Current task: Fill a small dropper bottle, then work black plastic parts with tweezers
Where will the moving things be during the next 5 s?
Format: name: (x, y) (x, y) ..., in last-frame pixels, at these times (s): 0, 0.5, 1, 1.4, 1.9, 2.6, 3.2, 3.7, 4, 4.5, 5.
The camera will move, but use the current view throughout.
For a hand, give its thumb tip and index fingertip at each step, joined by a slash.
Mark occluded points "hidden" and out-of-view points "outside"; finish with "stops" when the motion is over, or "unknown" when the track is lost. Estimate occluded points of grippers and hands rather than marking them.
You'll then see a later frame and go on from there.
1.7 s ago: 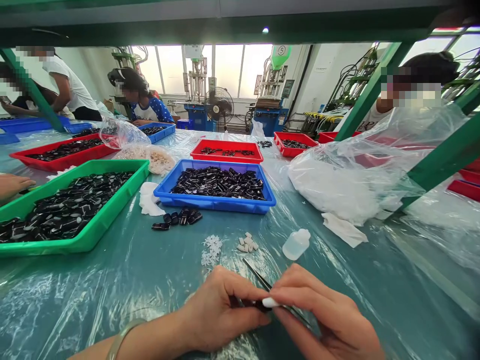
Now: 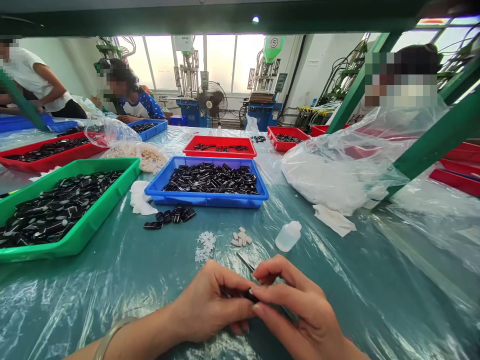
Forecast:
small translucent dropper bottle: (288, 236) (288, 236) (288, 236) (280, 257) (267, 282) (265, 289) (268, 291) stops
black plastic shell: (251, 297) (250, 297) (250, 295) (254, 302) (254, 305) (254, 306) (254, 305) (253, 305) (255, 306) (257, 310) (256, 310)
small white oval insert: (251, 291) (252, 293) (251, 293) (255, 299) (255, 301) hidden hidden hidden hidden hidden hidden
left hand: (267, 307)/(272, 307) (265, 310)/(266, 316) (259, 312)/(262, 301) (262, 318)/(265, 310) (262, 323)/(264, 326) (266, 326)/(255, 332) (264, 326)/(258, 332) (264, 323)/(252, 332) (265, 327)/(255, 336) (265, 330)/(256, 336) (263, 332)/(259, 334)
right hand: (262, 300)/(250, 301) (265, 302)/(256, 300) (273, 241)/(283, 218) (277, 254)/(264, 237) (282, 269)/(257, 258) (282, 282)/(255, 266) (285, 282)/(256, 269) (290, 286)/(255, 273) (287, 289)/(255, 273) (285, 287)/(255, 273) (283, 286)/(257, 274)

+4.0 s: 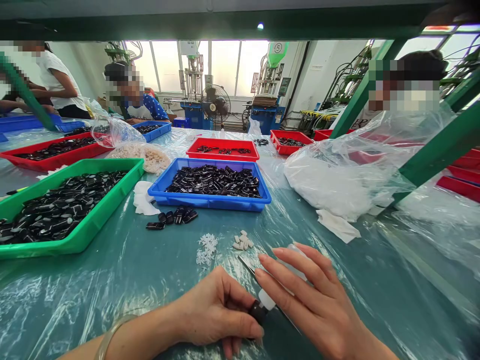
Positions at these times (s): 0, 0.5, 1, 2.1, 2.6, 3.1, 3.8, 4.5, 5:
left hand: (268, 333)/(256, 342) (267, 336)/(258, 342) (265, 338)/(261, 341) (267, 338)/(257, 340) (268, 338)/(255, 343) (268, 341)/(256, 343) (265, 336)/(258, 339) (267, 344)/(252, 343) (266, 344)/(251, 343)
right hand: (291, 295)/(258, 277) (289, 293)/(257, 277) (287, 292)/(260, 278) (291, 294)/(260, 277) (284, 288)/(258, 276) (291, 293)/(257, 276) (283, 284)/(257, 274) (290, 293)/(259, 280) (282, 280)/(257, 273)

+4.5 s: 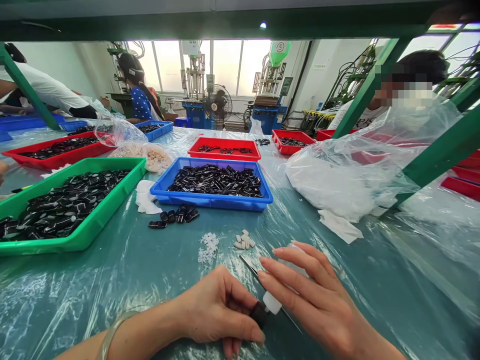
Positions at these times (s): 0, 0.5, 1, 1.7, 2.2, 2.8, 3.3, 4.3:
small translucent dropper bottle: (274, 300) (272, 295) (291, 237) stops
black plastic shell: (259, 314) (260, 315) (244, 265) (229, 250) (240, 269) (250, 291) stops
small white oval insert: hidden hidden hidden hidden hidden (256, 279) (247, 286) hidden
left hand: (269, 343)/(254, 341) (268, 343)/(253, 341) (252, 280)/(258, 276) (237, 248)/(242, 254) (242, 254)/(249, 274) (256, 300)/(260, 305) stops
right hand: (292, 293)/(261, 280) (284, 279)/(259, 272) (279, 238)/(282, 224) (260, 259)/(244, 247) (260, 252)/(248, 252) (259, 277)/(257, 290) (257, 286)/(243, 293) (262, 289)/(246, 297)

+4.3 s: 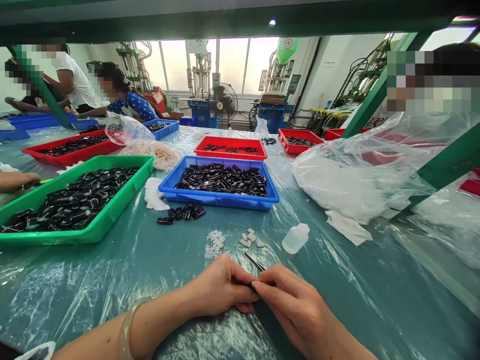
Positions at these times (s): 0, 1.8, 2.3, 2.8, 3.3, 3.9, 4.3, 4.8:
black plastic shell: (165, 221) (165, 221) (166, 222) (205, 239) (254, 285) (256, 276) (254, 278) (250, 268)
left hand: (259, 297)/(268, 303) (110, 170)/(122, 171) (168, 205)/(166, 208) (204, 241)/(203, 240) (262, 269)/(255, 266) (263, 267)/(251, 285) (261, 265)/(248, 283) (259, 262)/(255, 274)

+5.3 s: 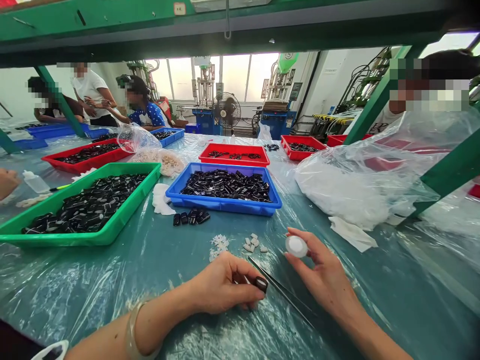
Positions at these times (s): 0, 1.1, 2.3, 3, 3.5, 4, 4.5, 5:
small translucent dropper bottle: (296, 246) (285, 275) (290, 280) (289, 277) (290, 281) stops
black plastic shell: (260, 285) (265, 294) (266, 297) (268, 300) (268, 303) (268, 303) (270, 306) (267, 302)
left hand: (267, 297)/(266, 294) (273, 307)/(266, 308) (274, 309)/(266, 311) (275, 314)/(268, 316) (276, 315)/(266, 320) (276, 315)/(267, 321) (277, 319)/(269, 323) (275, 316)/(268, 318)
right hand: (290, 250)/(285, 233) (305, 263)/(275, 258) (301, 272)/(277, 267) (302, 266)/(276, 263) (304, 265)/(278, 266) stops

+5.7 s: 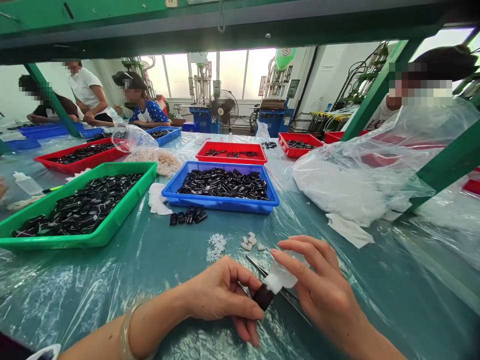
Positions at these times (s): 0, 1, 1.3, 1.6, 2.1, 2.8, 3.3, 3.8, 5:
small translucent dropper bottle: (283, 272) (292, 257) (294, 244) stops
black plastic shell: (263, 297) (261, 302) (261, 300) (258, 285) (257, 281) (257, 296) (255, 291) (257, 292) (262, 304)
left hand: (272, 315)/(268, 312) (269, 325)/(275, 307) (268, 321)/(272, 305) (267, 305)/(266, 299) (265, 299)/(266, 294) (265, 314)/(267, 303) (263, 307)/(263, 299) (266, 309)/(264, 301) (268, 322)/(269, 315)
right hand: (305, 261)/(275, 257) (290, 257)/(280, 240) (283, 249)/(284, 235) (281, 247)/(283, 236) (282, 246)/(288, 226) (293, 244)/(302, 217) (293, 243)/(304, 216) (277, 260)/(262, 249) (278, 262)/(265, 264)

